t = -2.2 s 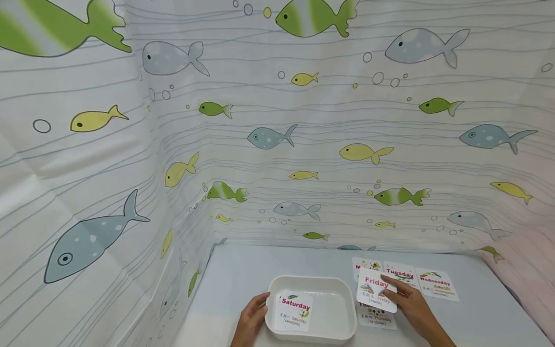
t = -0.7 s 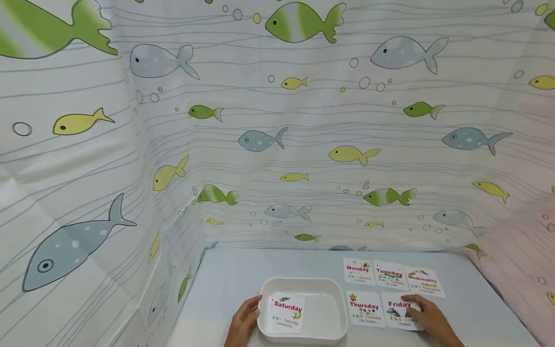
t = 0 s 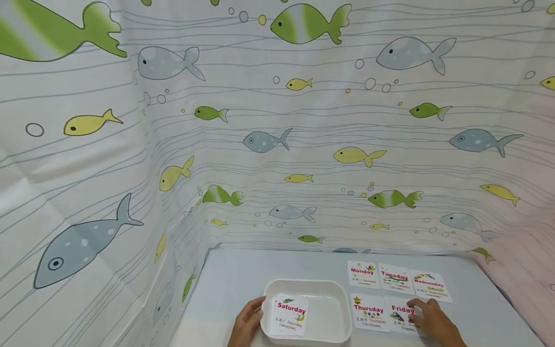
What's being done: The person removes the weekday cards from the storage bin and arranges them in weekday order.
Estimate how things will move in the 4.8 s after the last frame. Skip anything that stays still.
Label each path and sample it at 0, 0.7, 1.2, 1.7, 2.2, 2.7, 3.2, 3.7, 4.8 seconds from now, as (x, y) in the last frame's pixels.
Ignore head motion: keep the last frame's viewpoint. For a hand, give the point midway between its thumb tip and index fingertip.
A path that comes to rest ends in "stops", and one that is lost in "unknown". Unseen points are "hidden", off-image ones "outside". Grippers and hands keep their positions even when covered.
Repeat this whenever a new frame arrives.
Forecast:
right hand: (406, 317) (407, 318) (400, 307) (372, 300) (345, 291) (323, 290) (306, 292) (296, 296) (291, 306)

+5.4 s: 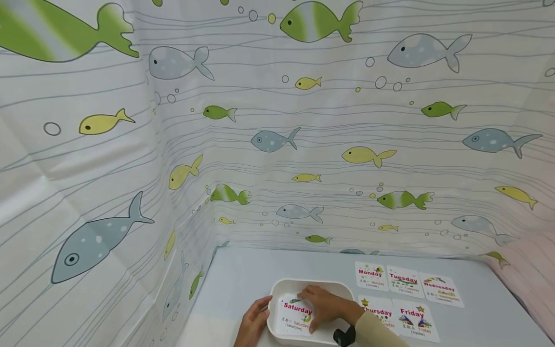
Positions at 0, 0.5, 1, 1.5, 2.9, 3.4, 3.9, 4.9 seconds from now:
Saturday card: (296, 315) (296, 315) (296, 315) (296, 318) (289, 315) (290, 313) (297, 308) (340, 295)
right hand: (297, 316) (298, 318) (303, 319) (305, 316) (292, 300) (287, 307) (296, 300) (340, 287)

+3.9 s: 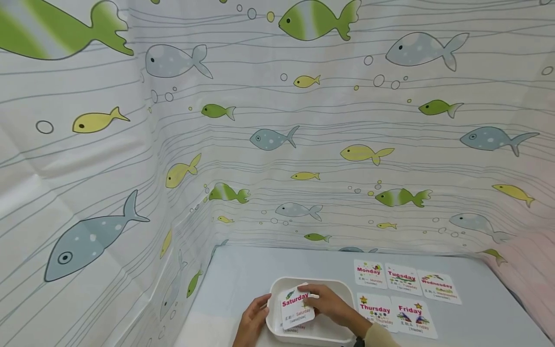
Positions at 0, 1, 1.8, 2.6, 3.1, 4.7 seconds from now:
Saturday card: (296, 306) (339, 293) (401, 293) (451, 311) (457, 318) (454, 321)
right hand: (295, 298) (339, 285) (402, 288) (455, 308) (462, 317) (459, 330)

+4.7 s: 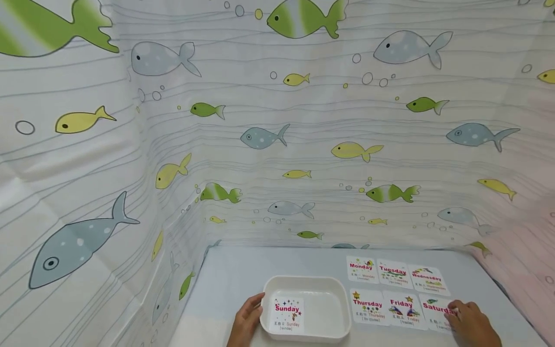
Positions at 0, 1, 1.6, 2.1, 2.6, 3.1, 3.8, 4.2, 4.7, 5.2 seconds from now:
right hand: (448, 322) (431, 300) (370, 277) (339, 275) (317, 279) (300, 287) (290, 296) (287, 300) (284, 302) (284, 309)

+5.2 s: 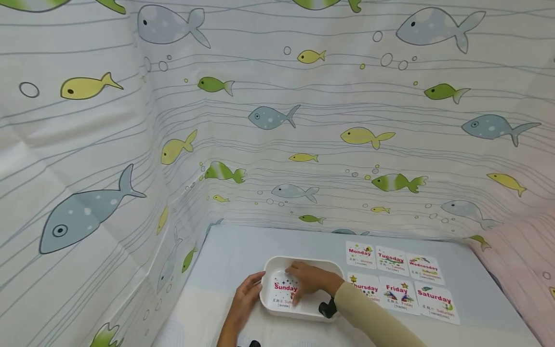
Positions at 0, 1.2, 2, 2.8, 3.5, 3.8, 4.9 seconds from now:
Sunday card: (284, 293) (284, 293) (284, 293) (285, 295) (286, 291) (292, 289) (310, 282)
right hand: (283, 289) (286, 295) (290, 294) (287, 289) (287, 282) (290, 277) (308, 273)

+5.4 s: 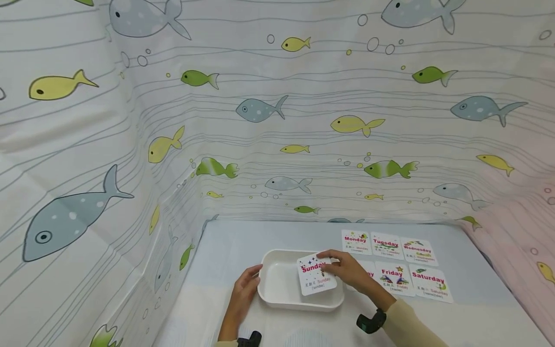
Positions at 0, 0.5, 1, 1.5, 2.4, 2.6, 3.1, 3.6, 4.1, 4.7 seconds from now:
Sunday card: (317, 274) (327, 274) (342, 277) (360, 285) (372, 304) (372, 307) (371, 314) stops
right hand: (314, 264) (325, 264) (343, 267) (361, 274) (374, 294) (373, 298) (370, 304) (370, 306) stops

